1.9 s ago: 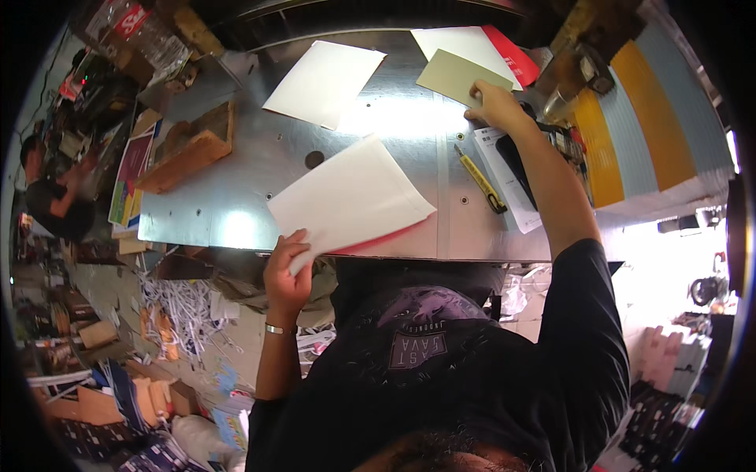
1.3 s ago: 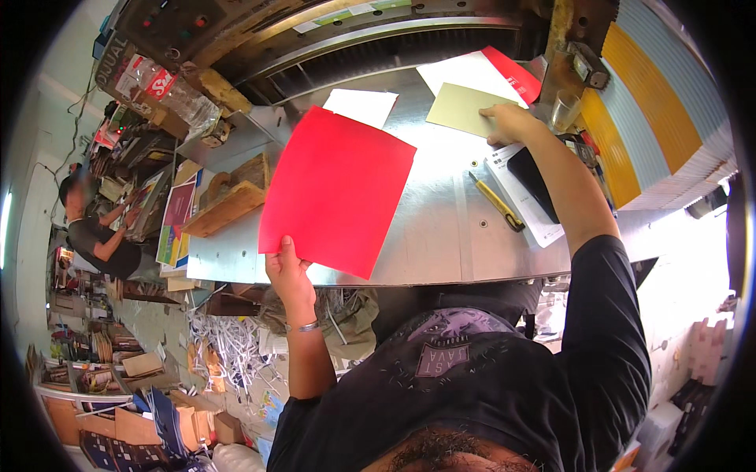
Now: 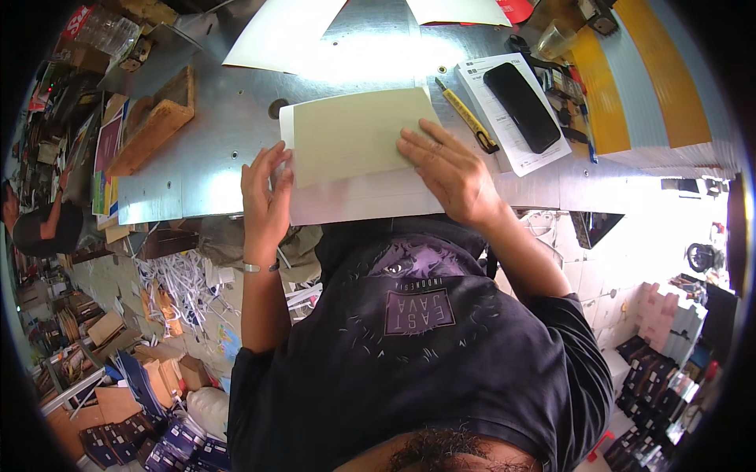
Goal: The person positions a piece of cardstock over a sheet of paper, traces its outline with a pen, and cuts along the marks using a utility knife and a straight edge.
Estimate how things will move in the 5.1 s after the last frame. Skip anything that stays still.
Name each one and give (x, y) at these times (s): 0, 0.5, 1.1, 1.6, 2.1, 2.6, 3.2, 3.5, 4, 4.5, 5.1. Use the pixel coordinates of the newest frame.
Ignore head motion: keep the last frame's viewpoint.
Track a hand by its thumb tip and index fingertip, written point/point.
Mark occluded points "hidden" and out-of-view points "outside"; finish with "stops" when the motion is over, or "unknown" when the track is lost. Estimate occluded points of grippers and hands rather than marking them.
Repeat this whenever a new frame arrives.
left hand: (287, 170)/(287, 149) (304, 172)/(294, 156) (306, 163)/(286, 139) (305, 163)/(290, 137) (300, 159)/(287, 136) (287, 158)/(287, 138) stops
right hand: (423, 169)/(404, 144) (431, 168)/(418, 137) (428, 147)/(422, 117) (430, 152)/(421, 122) (427, 155)/(421, 127) (428, 155)/(419, 128) (428, 155)/(419, 127) (424, 159)/(419, 126) (423, 160)/(419, 125) unknown

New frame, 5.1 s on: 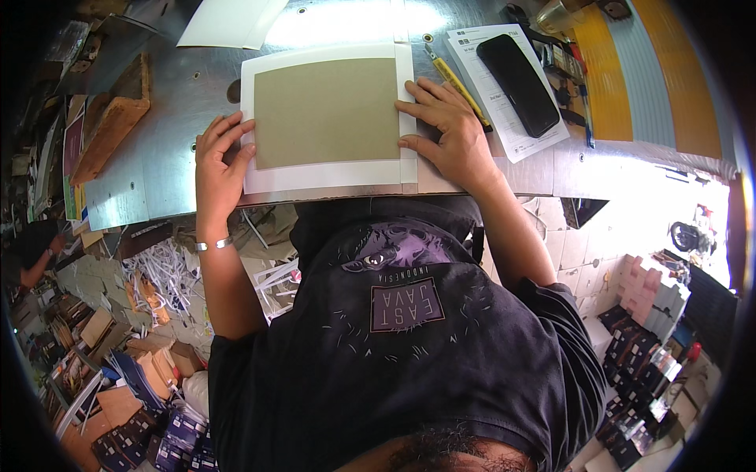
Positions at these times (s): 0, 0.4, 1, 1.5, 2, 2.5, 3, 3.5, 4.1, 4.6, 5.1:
left hand: (249, 147)/(249, 124) (254, 147)/(255, 122) (256, 146)/(256, 121) (256, 145)/(256, 119) (248, 149)/(249, 123) (249, 148)/(248, 124) (256, 147)/(255, 123) (255, 149)/(254, 124) (254, 148)/(254, 123) (245, 149)/(267, 129) (317, 148)/(291, 114)

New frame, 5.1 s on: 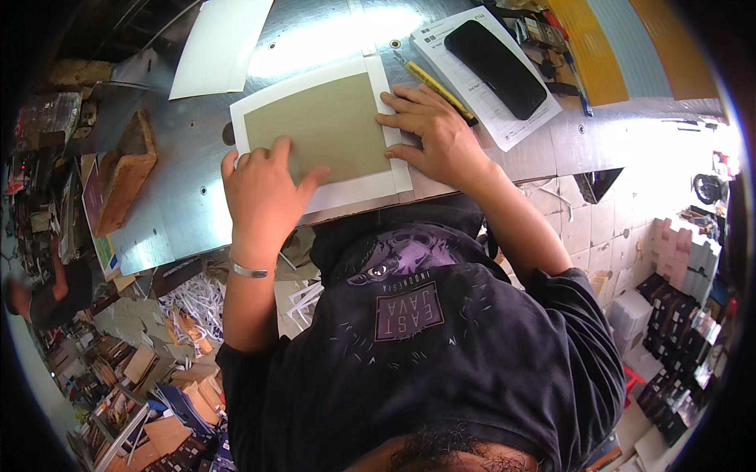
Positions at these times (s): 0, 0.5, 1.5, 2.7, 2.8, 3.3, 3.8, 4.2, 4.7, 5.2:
blue pen: (582, 97) (582, 97) hidden (408, 34) (410, 34) (399, 33) stops
left hand: (316, 171)/(287, 145) (323, 174)/(317, 121) (330, 168)/(349, 102) (328, 163)/(353, 101) (328, 162)/(354, 101) (333, 168)/(350, 103) stops
right hand: (392, 151)/(381, 116) (392, 153)/(380, 117) (582, 68)/(579, 53) (384, 36)/(385, 45) (380, 38)/(384, 45) (372, 43)/(380, 50) (366, 47)/(375, 51) (367, 47)/(376, 50) stops

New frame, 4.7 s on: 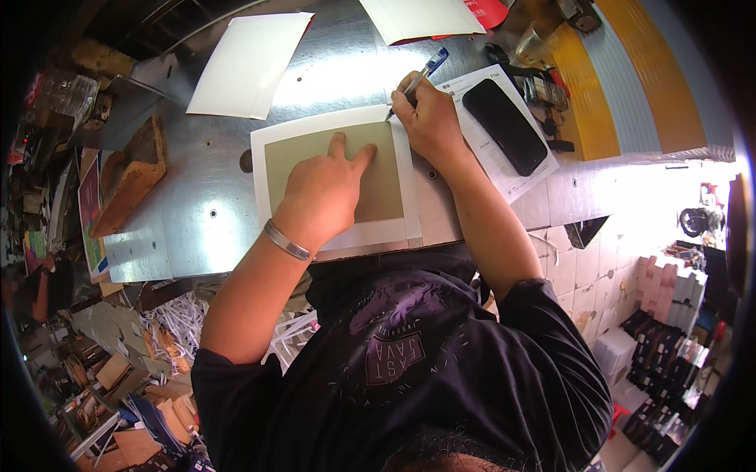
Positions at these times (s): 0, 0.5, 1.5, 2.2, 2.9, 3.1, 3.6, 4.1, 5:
blue pen: (417, 84) (418, 84) (423, 83) (289, 84) (247, 181) (251, 181) (256, 177) (256, 186) (256, 191)
left hand: (343, 210)/(366, 147) (341, 209)/(366, 147) (342, 202)/(368, 147) (372, 167)/(374, 149) (380, 198)/(377, 159) (389, 198)/(386, 174) (391, 202)/(387, 177) (392, 204)/(386, 175) (395, 196)/(394, 178)
right hand: (394, 94)/(402, 98) (395, 94)/(403, 97) (403, 89)/(407, 93) (279, 108)/(279, 108) (262, 210)/(266, 205) (266, 208)/(270, 202) (271, 202)/(276, 195) (268, 211)/(273, 204) (268, 219)/(272, 212)

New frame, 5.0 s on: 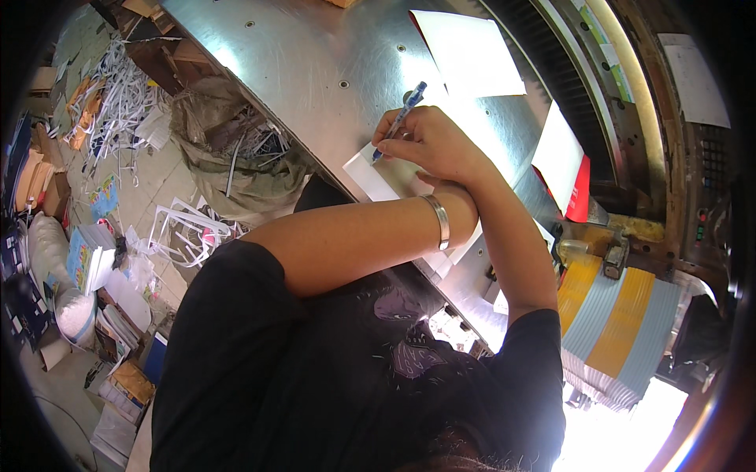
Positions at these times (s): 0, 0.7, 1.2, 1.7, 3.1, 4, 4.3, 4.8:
blue pen: (399, 123) (489, 98) (483, 103) (481, 105) (482, 113) (476, 104) stops
left hand: (438, 234)/(443, 222) (431, 210)/(452, 180) (432, 204)/(446, 179) (416, 208)/(449, 164) (412, 210)/(448, 167) (414, 208)/(451, 162) stops
right hand: (382, 149)/(381, 146) (464, 96)/(458, 95) (459, 104)/(456, 104) (459, 106)/(455, 107) (460, 112)/(457, 113) (452, 106)/(450, 105) stops

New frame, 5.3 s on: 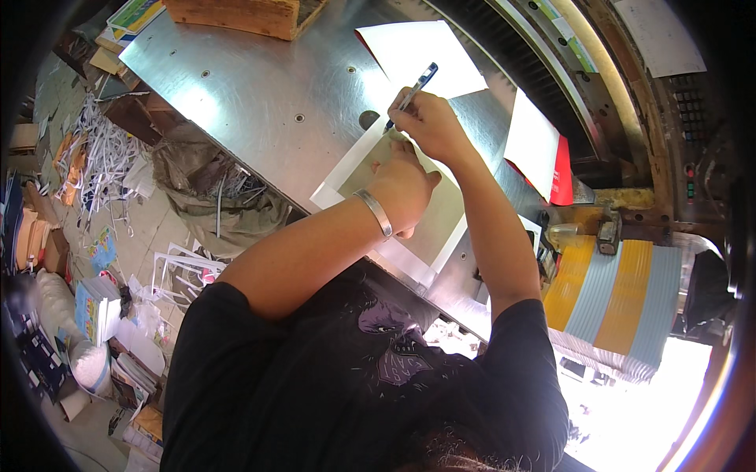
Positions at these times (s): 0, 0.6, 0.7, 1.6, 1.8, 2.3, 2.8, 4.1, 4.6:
grey-brown cardstock: (399, 191) (398, 192) (399, 192) (398, 191) (398, 192) (399, 193) (404, 191) (407, 190) (400, 63)
blue pen: (411, 98) (411, 94) (413, 93) (430, 90) (466, 110) (476, 279) (467, 288) (471, 280) (475, 282)
left hand: (392, 228)/(425, 174) (393, 225)/(425, 172) (394, 225)/(427, 172) (392, 224)/(424, 172) (393, 226)/(422, 175) (381, 227)/(415, 170) (374, 223)/(416, 167) (378, 195)/(431, 159) (385, 23)/(402, 19)
right hand: (393, 115)/(395, 115) (395, 110)/(399, 110) (397, 109)/(400, 110) (408, 98)/(409, 100) (442, 107)/(438, 106) (465, 267)/(470, 251) (460, 279)/(469, 259) (466, 267)/(473, 250) (472, 269)/(473, 252)

